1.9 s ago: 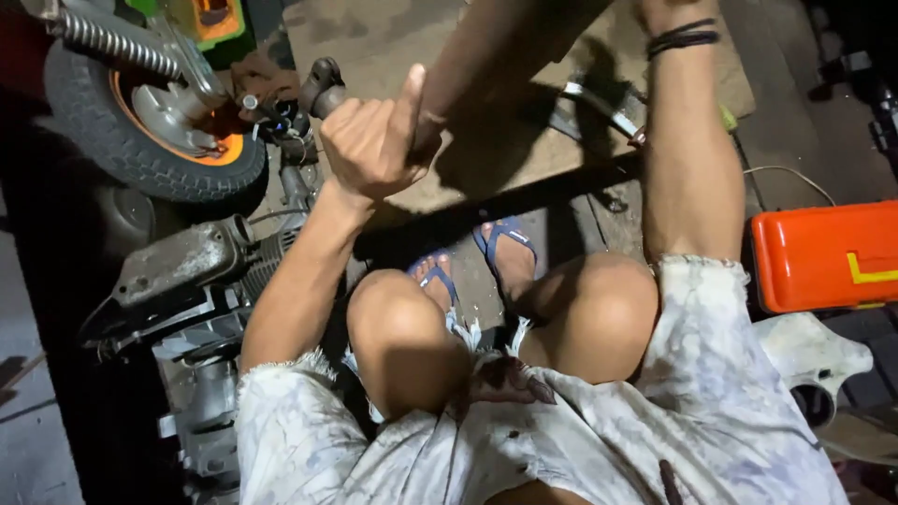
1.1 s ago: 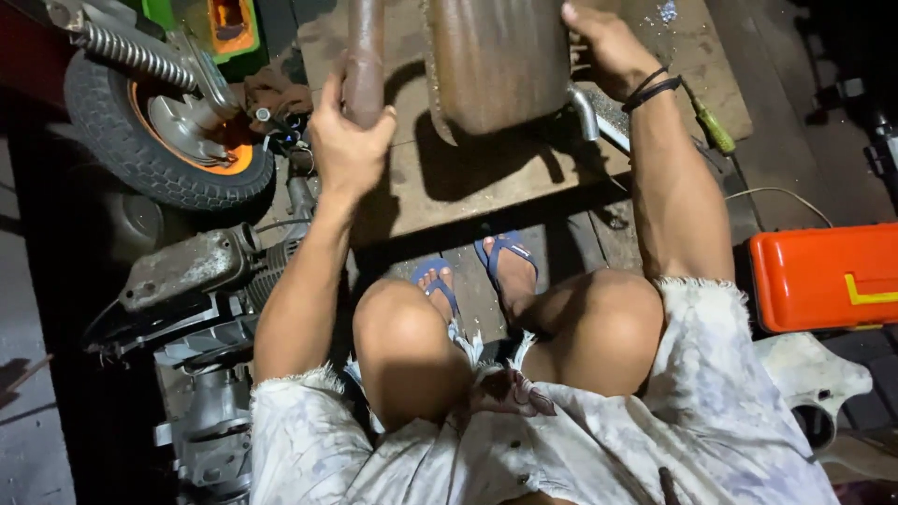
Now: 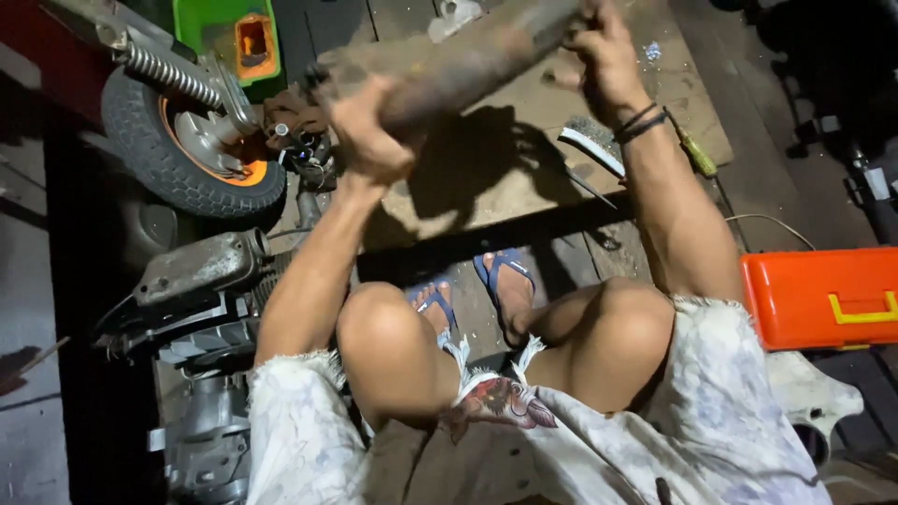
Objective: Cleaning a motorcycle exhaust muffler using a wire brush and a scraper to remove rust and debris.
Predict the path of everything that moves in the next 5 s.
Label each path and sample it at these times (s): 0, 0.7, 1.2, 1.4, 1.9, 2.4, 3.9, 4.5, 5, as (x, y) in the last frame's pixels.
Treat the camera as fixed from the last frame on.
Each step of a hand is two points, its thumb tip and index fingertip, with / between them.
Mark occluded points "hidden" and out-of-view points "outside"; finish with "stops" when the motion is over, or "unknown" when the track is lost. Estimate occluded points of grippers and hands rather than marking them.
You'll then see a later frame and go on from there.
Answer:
rusty exhaust muffler with curved pipe: (477, 63) (494, 72) (487, 76) (474, 84) (460, 111) (480, 77) (490, 81) (486, 77) (494, 77)
left hand: (422, 102)/(412, 77) (421, 167)/(428, 160) (395, 142)/(394, 124) (393, 142)/(400, 112) (381, 138)/(394, 100) (423, 89)/(397, 37) (455, 139)/(445, 126) (444, 132)/(438, 130) (470, 137)/(458, 134)

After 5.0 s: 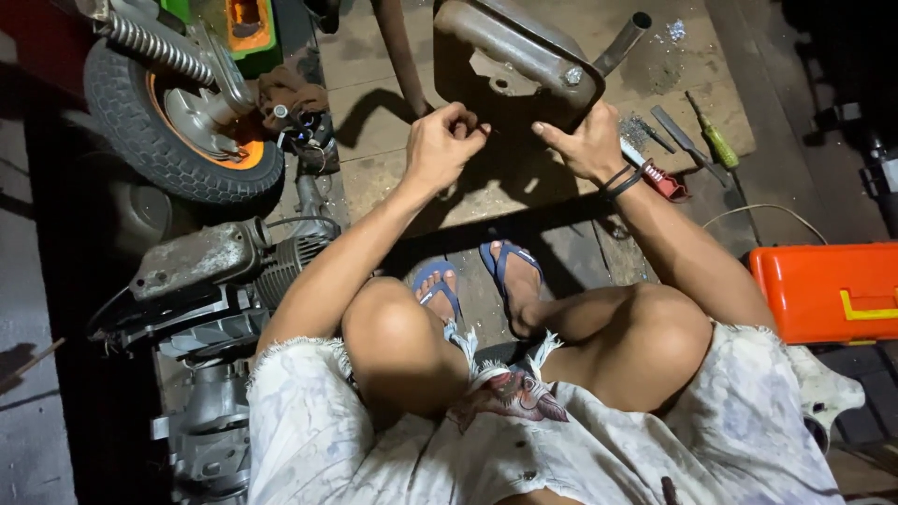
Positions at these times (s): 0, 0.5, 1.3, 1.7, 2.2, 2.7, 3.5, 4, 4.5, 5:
rusty exhaust muffler with curved pipe: (514, 67) (508, 67) (505, 73) (512, 80) (493, 72) (502, 65) (480, 100) stops
right hand: (535, 120)/(556, 91) (534, 121)/(554, 91) (532, 136)/(548, 95) (554, 120)/(575, 76) (541, 110)/(569, 67) (600, 72)/(584, 62) (572, 120)/(540, 98) (564, 94)/(555, 88) (539, 130)/(538, 110) (545, 152)/(554, 137)

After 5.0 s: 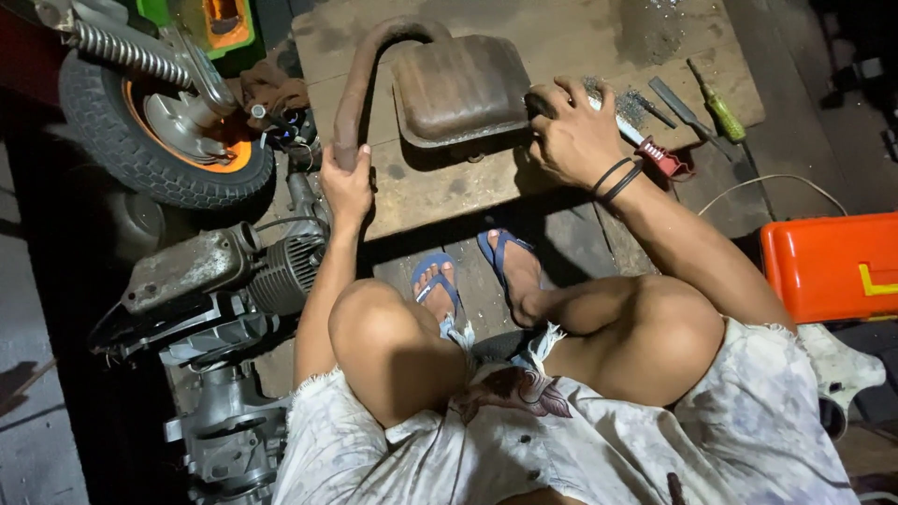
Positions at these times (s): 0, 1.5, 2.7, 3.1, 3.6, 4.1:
rusty exhaust muffler with curved pipe: (460, 90) (459, 68) (471, 66) (471, 66) (456, 77) (449, 81)
left hand: (364, 147)/(355, 150) (349, 133)/(324, 112) (317, 143)/(299, 125) (314, 145)/(291, 127) (301, 157)/(258, 137) (300, 160)/(259, 141)
right hand: (532, 141)/(541, 124) (544, 69)/(551, 98) (603, 68)/(615, 82) (602, 73)/(612, 86) (595, 88)/(608, 96) (590, 95)/(602, 102)

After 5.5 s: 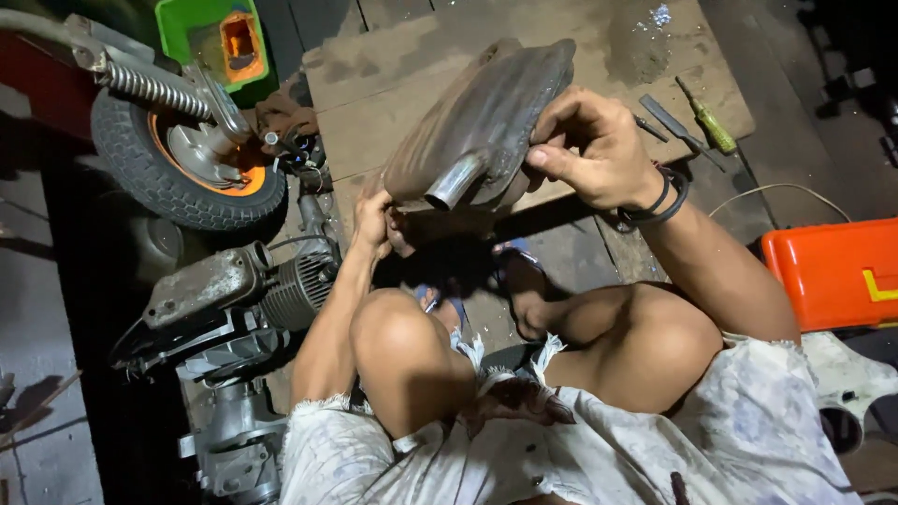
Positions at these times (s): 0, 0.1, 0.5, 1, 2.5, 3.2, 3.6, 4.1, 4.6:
rusty exhaust muffler with curved pipe: (477, 123) (477, 123) (474, 140) (472, 131) (496, 107) (461, 81) (455, 93) (455, 104) (453, 106)
metal scraper: (554, 151) (554, 151) (554, 151) (554, 151) (554, 151) (554, 151) (554, 151) (540, 150) (537, 157)
left hand: (398, 191)/(394, 176) (396, 191)/(395, 192) (401, 202)/(401, 203) (404, 206)/(393, 212) (403, 187)/(407, 191) (378, 179)/(336, 148) (393, 182)/(347, 148) stops
right hand: (530, 152)/(544, 136) (527, 152)/(535, 130) (522, 129)/(521, 108) (536, 92)/(539, 80) (584, 51)/(587, 45) (559, 105)/(554, 74) (553, 144)/(553, 142) (577, 158)/(586, 152) (588, 155)/(598, 153)

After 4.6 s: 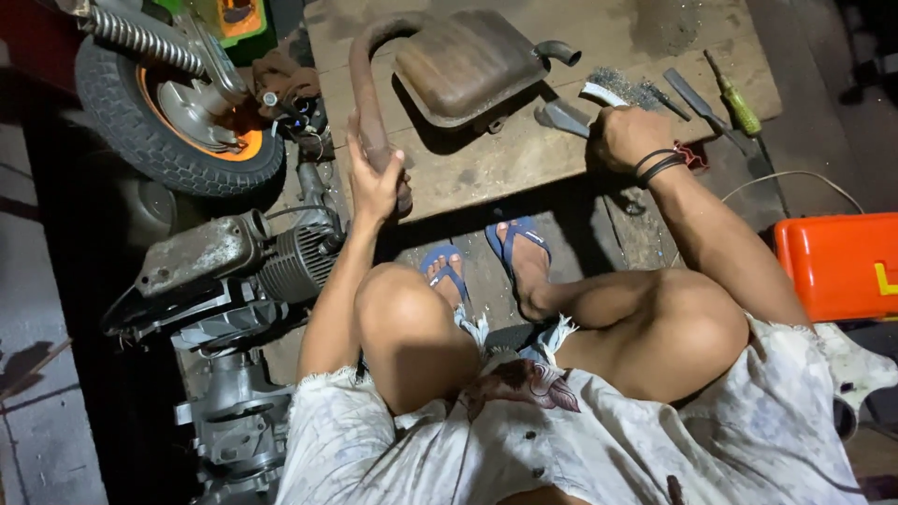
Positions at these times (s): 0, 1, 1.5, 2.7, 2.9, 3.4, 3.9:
rusty exhaust muffler with curved pipe: (467, 69) (468, 65) (468, 66) outside outside outside outside
metal scraper: (572, 123) (549, 82) (544, 108) (549, 28) (548, 36) (552, 40) (550, 24)
left hand: (397, 146)/(353, 110) (396, 147)/(353, 109) (396, 148)/(352, 110) outside stops
right hand: (605, 130)/(615, 129) (590, 85)/(604, 102) (568, 105)/(564, 98) (579, 67)/(575, 63) (570, 56)/(573, 52) (577, 39)/(578, 48) (582, 38)/(578, 40)

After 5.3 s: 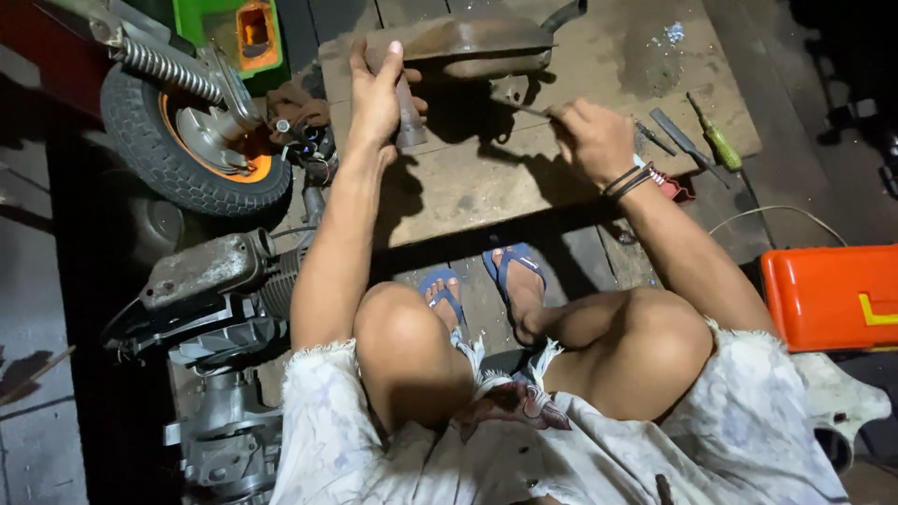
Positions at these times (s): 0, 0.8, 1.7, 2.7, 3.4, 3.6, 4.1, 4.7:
rusty exhaust muffler with curved pipe: (477, 46) (476, 48) (479, 46) (475, 47) (476, 46) (475, 46) (481, 39) (488, 15)
metal scraper: (528, 109) (562, 92) (558, 84) (537, 87) (531, 132) (524, 127) (571, 97) (570, 73)
left hand: (395, 47)/(367, 39) (396, 51)/(368, 41) (394, 51)/(367, 42) (397, 51)/(371, 41) (397, 47)/(369, 39) (397, 45)/(370, 37) (433, 71)/(376, 37) (410, 6)/outside
right hand: (561, 115)/(557, 112) (588, 109)/(589, 109) (577, 90)/(580, 89) (558, 92)/(558, 89) (560, 118)/(563, 116) (557, 109)/(558, 116) (575, 109)/(580, 107) (587, 102)/(590, 119)

